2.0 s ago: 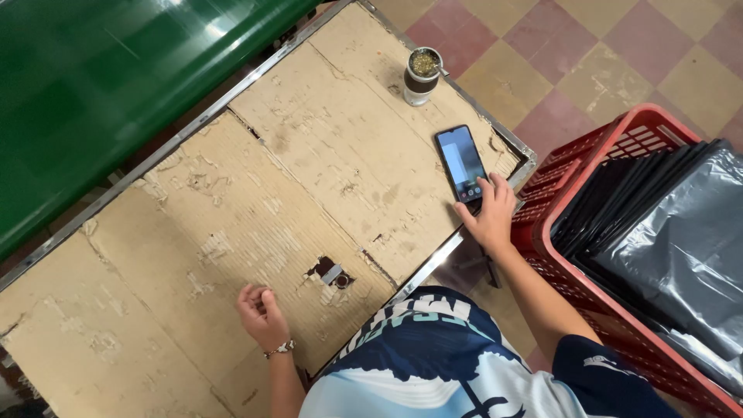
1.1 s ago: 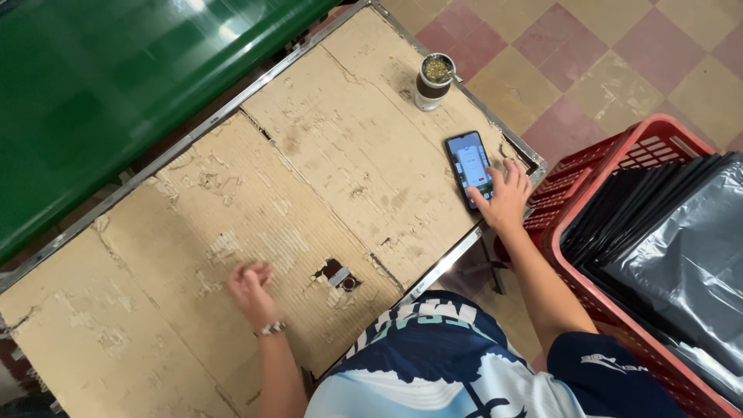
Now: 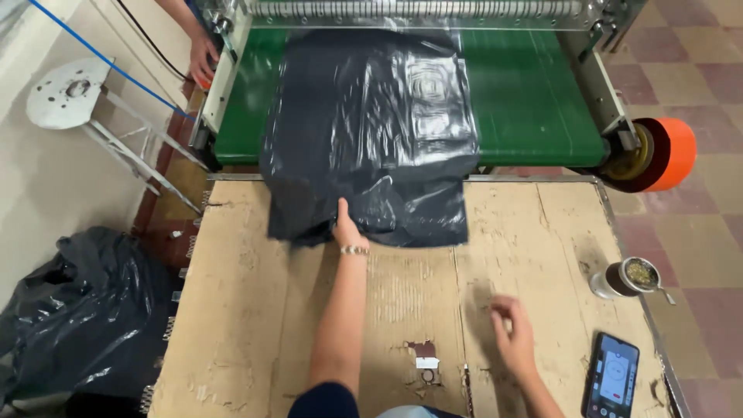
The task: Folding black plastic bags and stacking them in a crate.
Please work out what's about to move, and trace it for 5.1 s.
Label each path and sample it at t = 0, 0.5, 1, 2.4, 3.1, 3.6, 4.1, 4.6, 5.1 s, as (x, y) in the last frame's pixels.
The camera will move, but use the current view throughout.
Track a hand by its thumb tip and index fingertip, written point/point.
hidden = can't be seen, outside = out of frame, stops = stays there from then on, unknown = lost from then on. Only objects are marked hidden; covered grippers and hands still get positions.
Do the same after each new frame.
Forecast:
black plastic bag: (369, 139) (352, 255) (366, 228) (396, 255) (407, 280) (411, 257) (405, 255) (403, 252) (392, 276)
left hand: (343, 199)/(342, 203) outside (306, 166)/(291, 144) (253, 351)/(246, 348) (384, 347)/(380, 310) (409, 313)/(406, 279) (386, 295)/(380, 263) (385, 294)/(379, 262) (395, 286)/(382, 260)
right hand: (495, 314)/(490, 303) (473, 328)/(470, 325) (501, 223)/(499, 229) (514, 364)/(516, 370) (406, 377)/(413, 333) (411, 377)/(414, 335) (589, 384)/(617, 387) (473, 319)/(492, 300) (465, 200)/(503, 187)

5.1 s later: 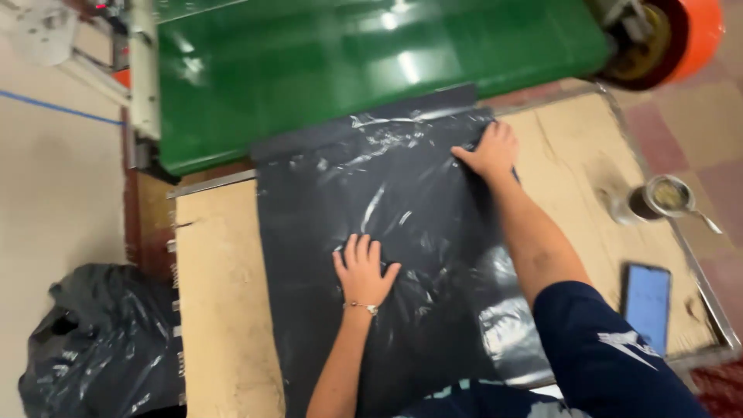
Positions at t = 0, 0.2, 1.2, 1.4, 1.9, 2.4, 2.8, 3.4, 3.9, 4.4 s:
black plastic bag: (392, 255) (397, 253) (420, 291) (413, 293) (411, 292) (415, 293) (411, 309) (408, 314) (412, 306) (411, 303)
left hand: (397, 267)/(377, 243) (415, 242)/(401, 216) (235, 233)/(282, 226) (268, 233)/(263, 233) (359, 244)/(342, 214) (281, 228)/(274, 221) (273, 325)/(271, 327) (400, 375)/(384, 345) (382, 374)/(374, 359) (330, 392)/(334, 379)
right hand: (454, 151)/(494, 124) (453, 138)/(479, 104) (501, 233)/(500, 218) (524, 224)/(509, 223) (414, 230)/(418, 190) (476, 178)/(478, 169) (535, 269)/(537, 264) (475, 365)/(475, 328) (628, 357)/(659, 345) (584, 361)/(608, 345)

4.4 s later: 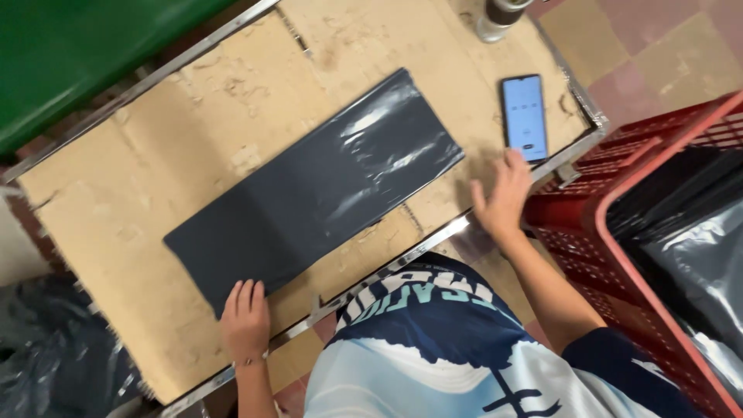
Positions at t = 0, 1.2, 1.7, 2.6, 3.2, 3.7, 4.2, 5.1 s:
black plastic bag: (313, 192) (372, 163) (372, 166) (365, 166) (374, 164) (419, 207) outside outside
left hand: (257, 296)/(260, 284) (302, 186)/(299, 188) (316, 176)/(302, 170) (352, 208)/(336, 166) (358, 195)/(342, 158) (329, 183)/(325, 173) outside (718, 369)/(736, 364)
right hand: (476, 181)/(492, 158) (381, 226)/(384, 209) (398, 212)/(413, 212) (372, 139)/(390, 96) (395, 120)/(416, 102) (482, 269)/(506, 251) outside outside

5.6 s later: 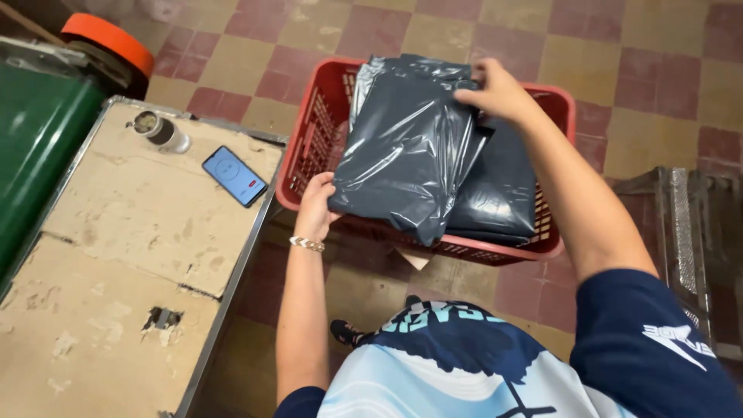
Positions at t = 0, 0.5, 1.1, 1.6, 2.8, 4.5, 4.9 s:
black plastic bag: (406, 149) (407, 147) (411, 152) (423, 129) hidden hidden hidden
left hand: (333, 187)/(333, 176) (417, 230)/(428, 221) (376, 203)/(356, 180) (362, 155)/(350, 155) outside/(20, 350) outside outside
right hand: (452, 99)/(473, 66) (461, 174)/(455, 193) (466, 118)/(477, 120) (481, 85)/(491, 76) unknown

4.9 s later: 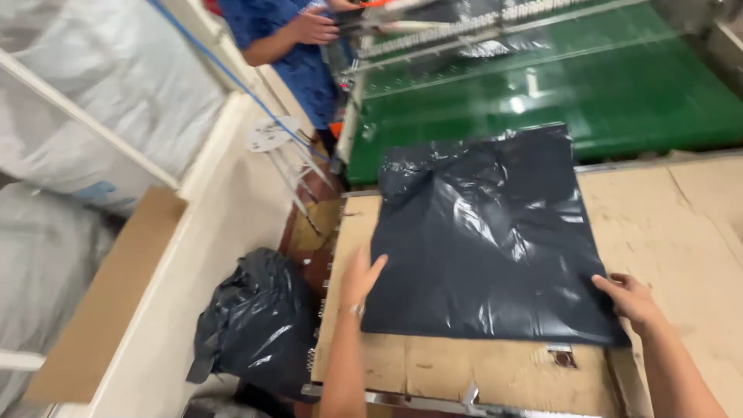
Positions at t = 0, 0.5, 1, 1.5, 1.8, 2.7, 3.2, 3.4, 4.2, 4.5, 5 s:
black plastic bag: (488, 238) (476, 231) (475, 266) (475, 260) (475, 249) (472, 245) (476, 245) (477, 245) (481, 278) (482, 273) (484, 269)
left hand: (384, 258)/(366, 247) (367, 310)/(362, 313) (381, 355)/(368, 347) (433, 291)/(416, 265) (443, 249)/(438, 226) (466, 240)/(463, 218) (466, 240)/(464, 219) (463, 241)/(461, 219) (371, 247)/(369, 231) (414, 231)/(410, 216) (404, 244)/(402, 226)
right hand: (597, 279)/(610, 279) (599, 301)/(613, 311) (615, 364)/(636, 359) (520, 288)/(538, 261) (502, 238)/(507, 215) (544, 179)/(575, 174) (551, 181)/(560, 175) (559, 187)/(562, 178) (598, 236)/(593, 234) (524, 219)/(525, 207) (539, 235)/(540, 214)

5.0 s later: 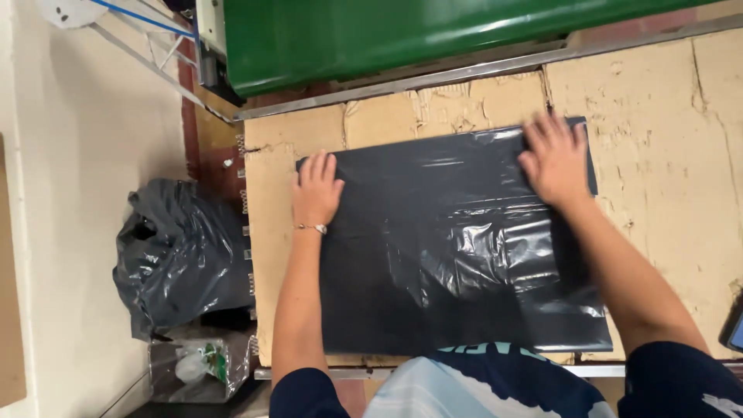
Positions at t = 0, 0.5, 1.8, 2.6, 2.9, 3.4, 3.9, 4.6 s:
black plastic bag: (455, 238) (450, 222) (455, 253) (454, 254) (453, 258) (465, 274) (510, 263) (514, 265)
left hand: (342, 180)/(335, 154) (296, 160)/(294, 159) (439, 301)/(427, 266) (395, 246)/(364, 208) (373, 309)/(350, 271) (414, 351)/(407, 345) (434, 242)/(430, 229) (431, 245)/(431, 240)
right hand: (517, 155)/(521, 124) (591, 110)/(587, 103) (440, 314)/(449, 260) (494, 220)/(523, 179) (498, 244)/(529, 208) (432, 327)/(411, 302) (480, 324)/(471, 305) (527, 315)/(524, 315)

